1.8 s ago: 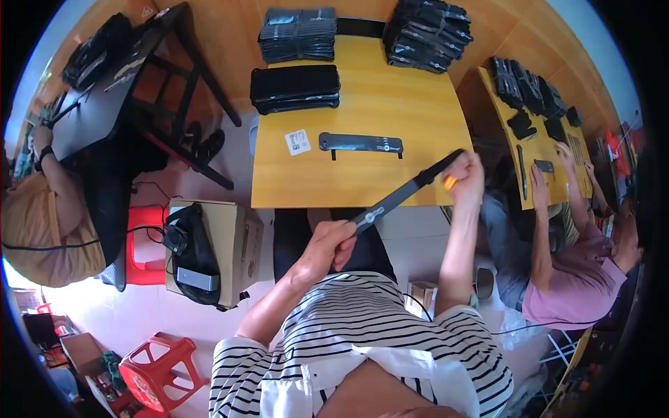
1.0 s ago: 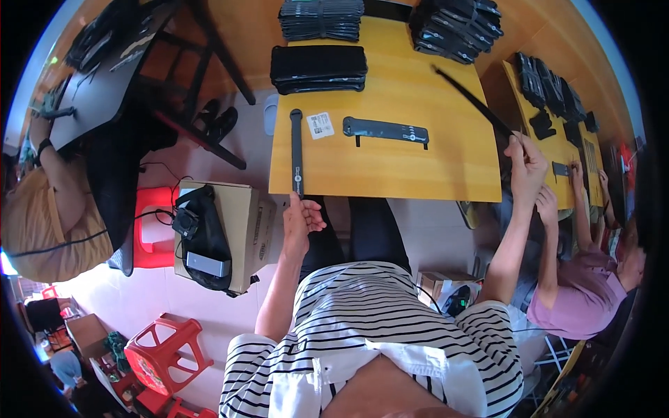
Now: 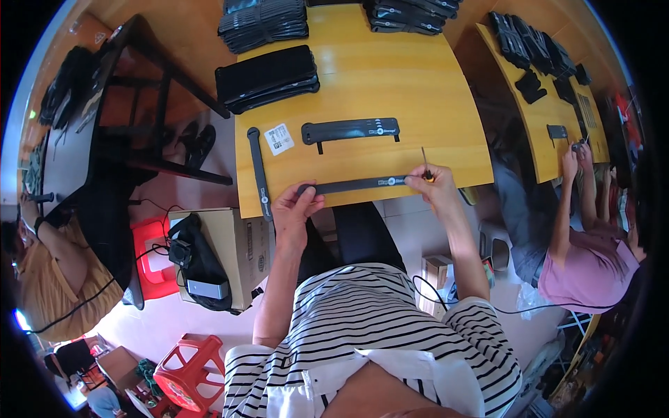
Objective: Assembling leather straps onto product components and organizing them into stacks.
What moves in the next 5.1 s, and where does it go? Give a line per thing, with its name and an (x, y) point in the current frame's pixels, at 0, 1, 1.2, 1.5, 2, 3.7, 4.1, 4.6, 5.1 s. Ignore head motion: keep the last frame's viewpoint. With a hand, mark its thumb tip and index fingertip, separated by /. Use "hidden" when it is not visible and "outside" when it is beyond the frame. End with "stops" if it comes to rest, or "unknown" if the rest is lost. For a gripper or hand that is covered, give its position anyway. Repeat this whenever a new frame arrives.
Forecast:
bundle of gray straps with white logo: (259, 175) (259, 175) (259, 175) (259, 175) (259, 175) (259, 175) (259, 175) (264, 168) (275, 187)
gray strap with white logo: (353, 185) (354, 135) stops
small orange-handled screwdriver: (428, 173) (416, 130) (417, 130) (416, 130) (416, 131) (399, 95) (384, 94) (421, 122) (321, 210)
left hand: (311, 189)/(313, 181) (312, 137)/(307, 138) (312, 137)/(307, 139) (312, 137)/(307, 139) (313, 137)/(307, 139) (362, 138)/(340, 112) (374, 144)/(349, 111) (276, 188)/(252, 176) (295, 198)/(288, 192)
right hand: (406, 180)/(408, 178) (400, 133)/(402, 135) (400, 133)/(403, 134) (402, 133)/(403, 134) (403, 133)/(405, 135) (392, 99)/(397, 99) (380, 101)/(388, 98) (409, 120)/(409, 117) (314, 218)/(312, 208)

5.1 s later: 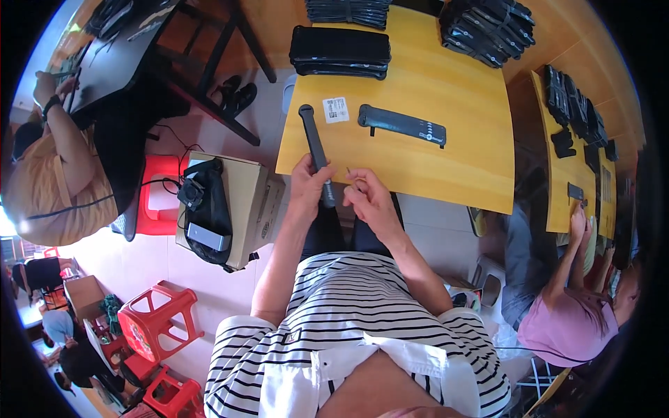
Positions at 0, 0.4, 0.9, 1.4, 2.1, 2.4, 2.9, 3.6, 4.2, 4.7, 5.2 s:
bundle of gray straps with white logo: (316, 152) (334, 147) (316, 148) (312, 146) (313, 146) (299, 162) (294, 172) (308, 150) (318, 145) (333, 144) (337, 150)
small orange-handled screwdriver: (356, 185) (381, 189) (374, 197) (371, 198) (371, 199) (372, 190) (366, 189) (378, 189) (373, 195) (373, 197) (378, 192)
left hand: (332, 168)/(326, 160) (350, 169)/(353, 162) (340, 166)/(342, 158) (341, 166)/(341, 159) (349, 170)/(343, 161) (349, 171)/(340, 161) (352, 170)/(347, 162) (356, 168)/(354, 163) (355, 168)/(356, 168) (362, 194)/(359, 198) (348, 190)/(344, 210)
right hand: (349, 190)/(349, 181) (367, 181)/(365, 178) (380, 204)/(369, 176) (379, 207)/(366, 179) (379, 207)/(366, 180) (377, 201)/(368, 172) (378, 199)/(365, 171) (384, 189)/(371, 171) (381, 199)/(364, 180) (379, 201)/(366, 183) (376, 210)/(368, 192)

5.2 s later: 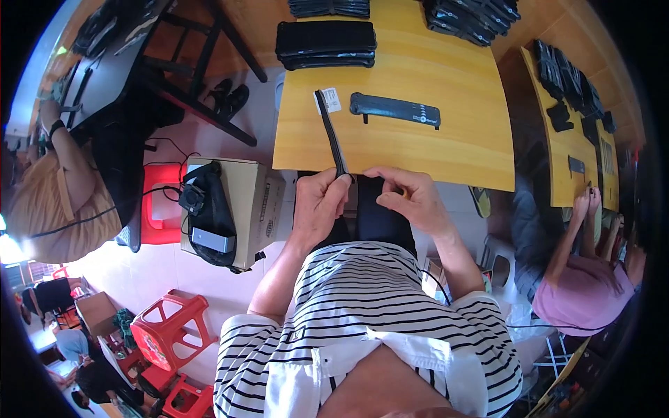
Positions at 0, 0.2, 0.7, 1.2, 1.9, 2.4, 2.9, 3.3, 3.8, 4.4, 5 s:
bundle of gray straps with white logo: (331, 138) (363, 155) (399, 151) (414, 137) (325, 153) (300, 123) stops
gray strap with white logo: hidden hidden (410, 155) (462, 94) (517, 63) (472, 98) (400, 156) (388, 162) (387, 163) (396, 119) (394, 119)
small orange-handled screwdriver: (376, 178) (389, 199) (421, 168) (477, 105) (530, 93) (526, 140) (490, 162) (458, 181) (456, 180) (456, 133) (451, 131)
left hand: (346, 178)/(344, 198) (357, 192)/(352, 213) (393, 154)/(376, 180) (366, 159)/(348, 183) (291, 204)/(286, 227) (297, 164)/(305, 182) (373, 186)/(405, 184) (359, 154)/(375, 150) (355, 154)/(367, 150) (352, 113)/(349, 112) (352, 112)/(348, 112)
right hand: (376, 196)/(366, 178) (366, 208)/(375, 196) (419, 142)/(425, 158) (496, 76)/(499, 91) (549, 71)/(549, 85) (516, 123)/(515, 116) (463, 174)/(460, 158) (447, 181)/(442, 161) (437, 177)/(434, 170) (438, 129)/(441, 132) (437, 129)/(441, 134)

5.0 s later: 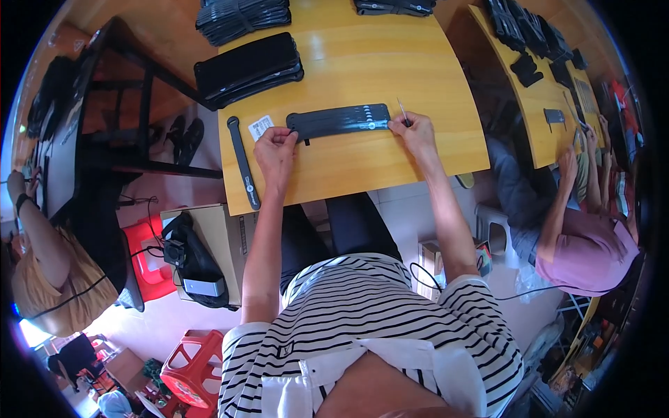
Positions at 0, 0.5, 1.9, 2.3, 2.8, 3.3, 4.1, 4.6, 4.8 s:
bundle of gray straps with white logo: (243, 163) (243, 163) (243, 163) (243, 163) (243, 163) (243, 163) (241, 171) (271, 179) (262, 192)
small orange-handled screwdriver: (407, 122) (407, 121) (405, 120) (403, 120) (407, 117) (392, 98) (342, 204) (336, 211) (338, 222)
left hand: (295, 132)/(291, 133) (294, 132)/(289, 134) (291, 134)/(286, 135) (290, 135)/(284, 135) (284, 135)/(280, 132) (343, 138)/(316, 105) (256, 198)/(242, 190) (303, 204)/(302, 189) (296, 202)/(303, 191)
right hand: (390, 123)/(396, 128) (390, 122)/(393, 126) (388, 122)/(393, 126) (386, 122)/(392, 126) (390, 118)/(395, 123) (371, 95)/(383, 89) (335, 201)/(332, 197) (316, 213)/(318, 199) (325, 201)/(320, 198)

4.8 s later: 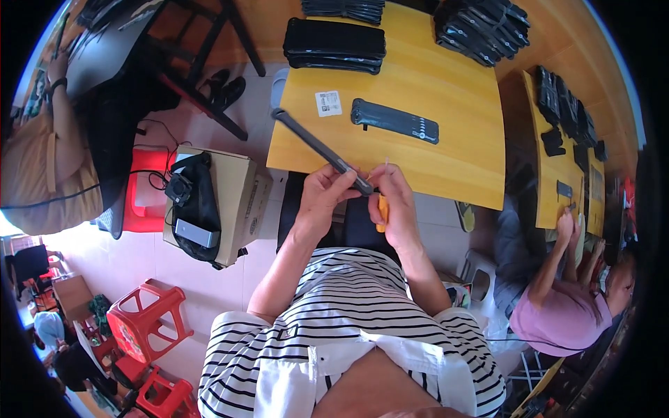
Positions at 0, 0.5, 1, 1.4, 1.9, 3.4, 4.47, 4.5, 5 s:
bundle of gray straps with white logo: (322, 149) (311, 143) (303, 139) (293, 158) (298, 191) (299, 143) (340, 145) (342, 146) (349, 153)
small orange-handled screwdriver: (383, 201) (374, 195) (373, 193) hidden hidden (373, 183) (365, 206) (365, 206) (369, 202)
left hand: (350, 171)/(356, 165) (343, 162)/(347, 158) (351, 165)/(347, 159) (353, 164)/(347, 160) (352, 163)/(343, 161) (354, 164)/(347, 161) (354, 203)/(345, 204) (354, 204)/(344, 205) (349, 199)/(340, 213)
right hand: (379, 178)/(373, 174) (375, 204)/(370, 171) (375, 202)/(368, 172) (375, 200)/(365, 169) (370, 188)/(365, 161) (378, 184)/(369, 168) (367, 210)/(355, 194) stops

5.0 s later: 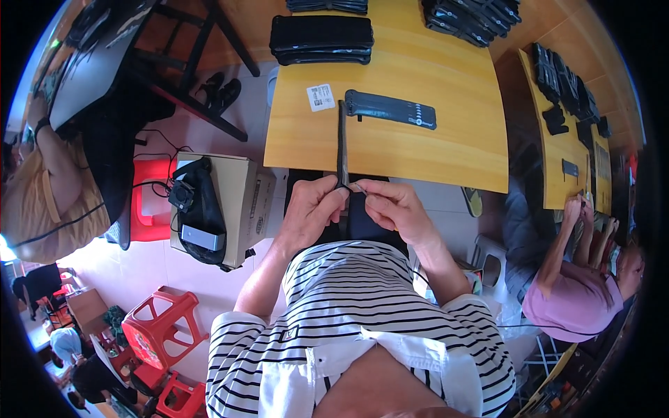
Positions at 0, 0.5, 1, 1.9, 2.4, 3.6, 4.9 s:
bundle of gray straps with white logo: (342, 146) (372, 182) (379, 188) (298, 118) stops
gray strap with white logo: hidden hidden (475, 147) (479, 100) (366, 161) (389, 120) (388, 120)
small orange-handled screwdriver: (366, 194) (453, 171) (503, 157) (526, 164) (440, 187) (446, 136) (446, 134)
left hand: (345, 193)/(337, 208) (365, 212)/(351, 232) (300, 210)/(288, 231) (289, 156)/(298, 183) (346, 140)/(363, 143) (344, 107)/(343, 107) (346, 108)/(341, 110)
right hand: (367, 206)/(353, 189) (370, 216)/(379, 223) (526, 127)/(525, 146) (515, 143)/(515, 135) (422, 188)/(418, 170) (431, 131)/(432, 134) (435, 131)/(433, 136)

